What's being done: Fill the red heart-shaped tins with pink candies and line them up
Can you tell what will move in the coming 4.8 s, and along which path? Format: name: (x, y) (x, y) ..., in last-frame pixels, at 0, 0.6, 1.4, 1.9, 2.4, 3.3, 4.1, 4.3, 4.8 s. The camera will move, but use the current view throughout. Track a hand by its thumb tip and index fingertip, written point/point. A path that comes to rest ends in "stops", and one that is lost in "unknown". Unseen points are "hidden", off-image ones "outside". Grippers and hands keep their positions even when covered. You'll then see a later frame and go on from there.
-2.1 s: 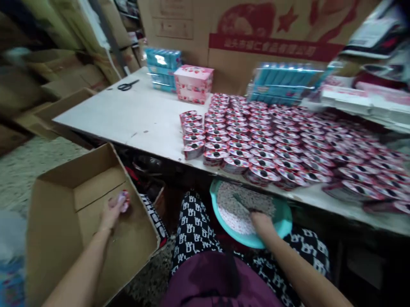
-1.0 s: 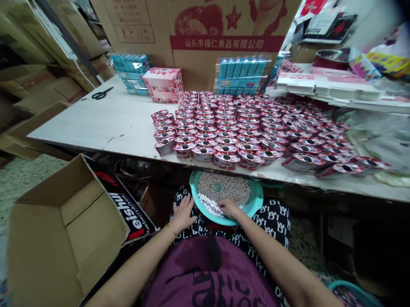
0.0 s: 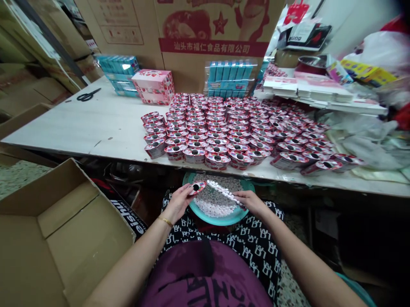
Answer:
red heart-shaped tin: (197, 188) (201, 189) (192, 182) (197, 188) (200, 186) (175, 190) (147, 142) (150, 140) (151, 122)
narrow metal candy scoop: (224, 192) (216, 189) (210, 200) (213, 189) hidden hidden hidden hidden hidden
short row of red heart-shaped tins: (154, 133) (154, 133) (154, 133) (154, 133) (154, 133) (154, 133) (147, 130) (149, 129) (152, 113)
left hand: (194, 188)/(193, 184) (207, 185)/(205, 185) (186, 183)/(186, 181) (200, 185)/(196, 183) (201, 188)/(194, 181) (166, 186)/(175, 183) (154, 154)/(156, 137) (155, 153)/(158, 137) (154, 130)/(157, 115)
right hand: (233, 198)/(228, 198) (231, 192)/(228, 193) (221, 206)/(214, 202) (230, 192)/(223, 195) unknown

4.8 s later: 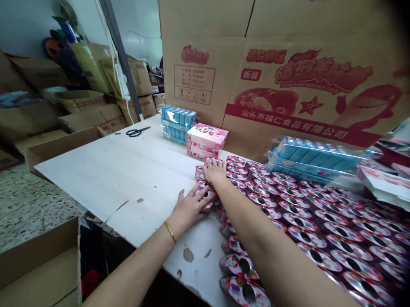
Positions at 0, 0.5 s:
red heart-shaped tin: (206, 202) (209, 191)
left hand: (206, 214)/(217, 196) (209, 202)/(208, 179)
right hand: (202, 165)/(208, 158) (244, 181)/(244, 165)

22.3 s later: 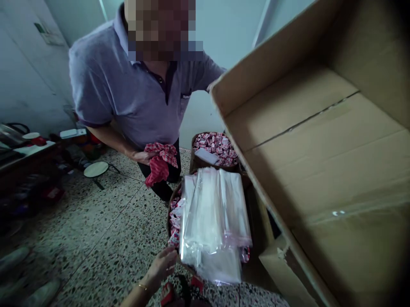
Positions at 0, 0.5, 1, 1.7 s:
shallow empty cardboard box: hidden (271, 204) (202, 180) hidden
bundle of clear plastic bags: (213, 220) (213, 220) (213, 220) (210, 190)
left hand: (178, 249)/(177, 249) (214, 208)/(213, 199) (180, 168)/(181, 167) unknown

